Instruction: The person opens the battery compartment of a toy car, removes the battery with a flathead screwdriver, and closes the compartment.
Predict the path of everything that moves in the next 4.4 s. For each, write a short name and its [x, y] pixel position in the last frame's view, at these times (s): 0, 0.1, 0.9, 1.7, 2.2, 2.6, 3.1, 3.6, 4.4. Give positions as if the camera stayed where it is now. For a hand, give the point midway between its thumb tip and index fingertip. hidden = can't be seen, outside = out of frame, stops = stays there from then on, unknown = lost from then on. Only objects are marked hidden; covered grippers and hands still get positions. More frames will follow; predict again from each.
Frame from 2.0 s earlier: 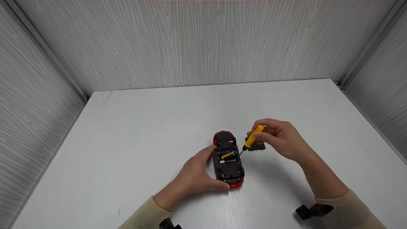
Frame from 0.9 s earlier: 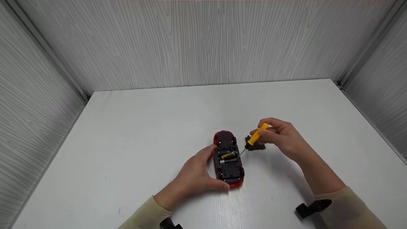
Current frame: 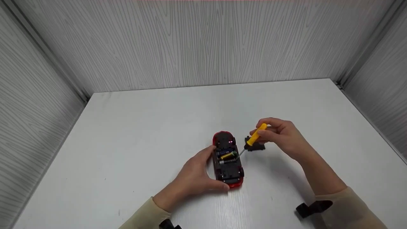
yellow-handled screwdriver: [252, 140] [252, 140] [252, 141] [250, 142] [251, 140] [253, 139] [260, 126] [265, 124] hidden
right hand: [253, 128] [252, 128] [254, 128] [250, 131] [253, 129] [256, 125] [267, 117] [272, 115] unknown

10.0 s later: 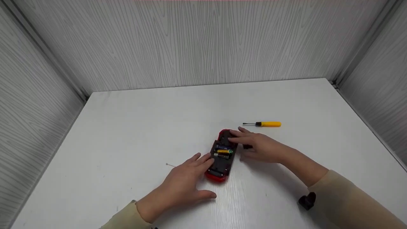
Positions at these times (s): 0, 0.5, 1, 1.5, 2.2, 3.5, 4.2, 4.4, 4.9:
left hand: [213, 173] [208, 166] [208, 160] [208, 157] [206, 153] stops
right hand: [233, 144] [238, 152] [239, 160] [238, 162] [238, 162] [221, 150] stops

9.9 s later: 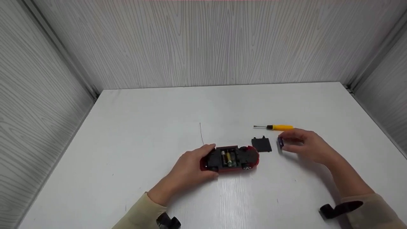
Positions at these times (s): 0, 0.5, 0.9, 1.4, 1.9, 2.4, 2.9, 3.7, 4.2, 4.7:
dark blue battery: [280, 143] [272, 150] stops
right hand: [278, 140] [278, 141] [277, 140] [268, 137] [239, 152] [228, 157] [227, 156] [226, 157] [226, 159] [229, 155]

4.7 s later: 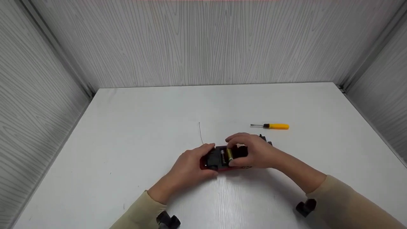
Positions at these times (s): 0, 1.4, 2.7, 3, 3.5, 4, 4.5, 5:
yellow and green battery: [230, 155] [279, 145] stops
right hand: [227, 153] [276, 143] [274, 141] [274, 134] [240, 141] [223, 149] [219, 153] [219, 153]

